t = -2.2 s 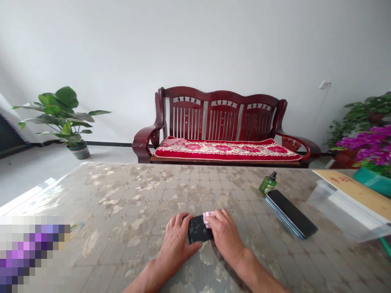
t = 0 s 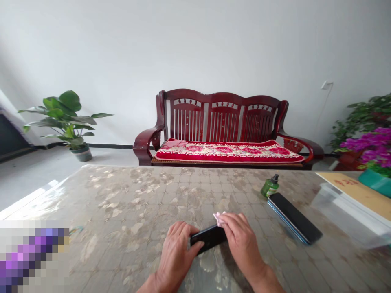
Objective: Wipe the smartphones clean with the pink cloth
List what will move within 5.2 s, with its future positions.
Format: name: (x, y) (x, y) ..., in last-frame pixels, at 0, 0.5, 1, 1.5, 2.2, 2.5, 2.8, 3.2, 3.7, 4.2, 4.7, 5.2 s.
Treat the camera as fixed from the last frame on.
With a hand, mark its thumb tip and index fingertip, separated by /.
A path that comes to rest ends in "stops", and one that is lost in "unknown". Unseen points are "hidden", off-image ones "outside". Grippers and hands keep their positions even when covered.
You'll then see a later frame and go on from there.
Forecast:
small pink cloth: (219, 218) (227, 220) (225, 222) (222, 222) (226, 219) (206, 233) (229, 216) (222, 213) (216, 207) (214, 214) (211, 214) (206, 211)
left hand: (197, 241)/(196, 238) (197, 242)/(196, 244) (197, 243)/(195, 246) (198, 242)/(196, 245) (197, 241)/(196, 243) (200, 241)/(197, 244) (197, 241)/(195, 246) (200, 253)/(207, 259) (210, 258)/(217, 259) (214, 261)/(219, 261) (212, 263)/(219, 261) (212, 265)/(220, 261)
right hand: (223, 223)/(216, 219) (230, 227)/(221, 218) (229, 228)/(219, 219) (227, 228)/(218, 220) (230, 224)/(221, 216) (214, 236)/(205, 227) (234, 219)/(227, 213) (224, 209)/(218, 208) (218, 203)/(213, 207) (214, 217)/(209, 220) (214, 217)/(208, 220) (208, 213)/(204, 216)

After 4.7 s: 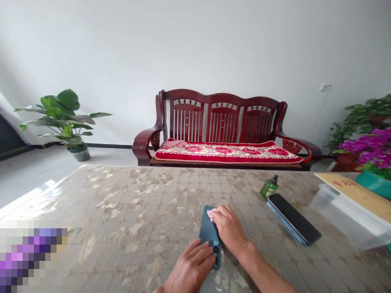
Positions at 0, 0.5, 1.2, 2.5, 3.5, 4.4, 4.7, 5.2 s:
small pink cloth: (211, 214) (206, 212) (200, 227) (202, 213) (219, 226) (211, 208) (205, 212) (221, 232)
left hand: (212, 264)/(219, 261) (212, 266)/(221, 262) (217, 264)/(221, 263) (218, 269)/(222, 266) (210, 225)/(204, 218) (210, 228)/(210, 230) (212, 229)/(211, 229) (206, 223)/(206, 219)
right hand: (214, 218)/(208, 221) (208, 213)/(203, 217) (204, 225)/(198, 230) (204, 215)/(200, 217) (219, 225)/(215, 228) (218, 213)/(207, 207) (218, 214)/(207, 207) (215, 240)/(209, 230)

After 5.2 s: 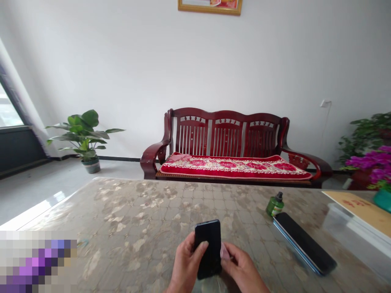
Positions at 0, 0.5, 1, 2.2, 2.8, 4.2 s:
dark blue smartphone: (208, 249) (210, 251) (215, 258) (215, 265) (216, 265) (210, 260)
small pink cloth: (224, 253) (228, 236) (217, 223) (213, 241) (210, 234) (224, 225)
left hand: (208, 242)/(208, 237) (198, 236)/(193, 220) (202, 290)/(211, 255) outside/(212, 262) outside/(212, 264) (209, 277)/(204, 243)
right hand: (218, 261)/(212, 250) (227, 247)/(223, 239) (220, 231)/(216, 226) (217, 250)/(209, 237) (216, 246)/(204, 234) (218, 246)/(215, 245)

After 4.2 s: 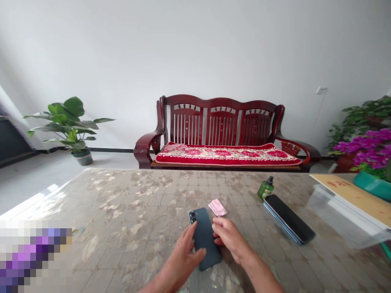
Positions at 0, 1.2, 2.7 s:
dark blue smartphone: (204, 238) (193, 244) (283, 213)
left hand: (203, 252)/(199, 224) (190, 237)/(191, 230) (203, 243)/(210, 240)
right hand: (211, 226)/(209, 225) (190, 266)/(197, 221) (285, 217)/(278, 193)

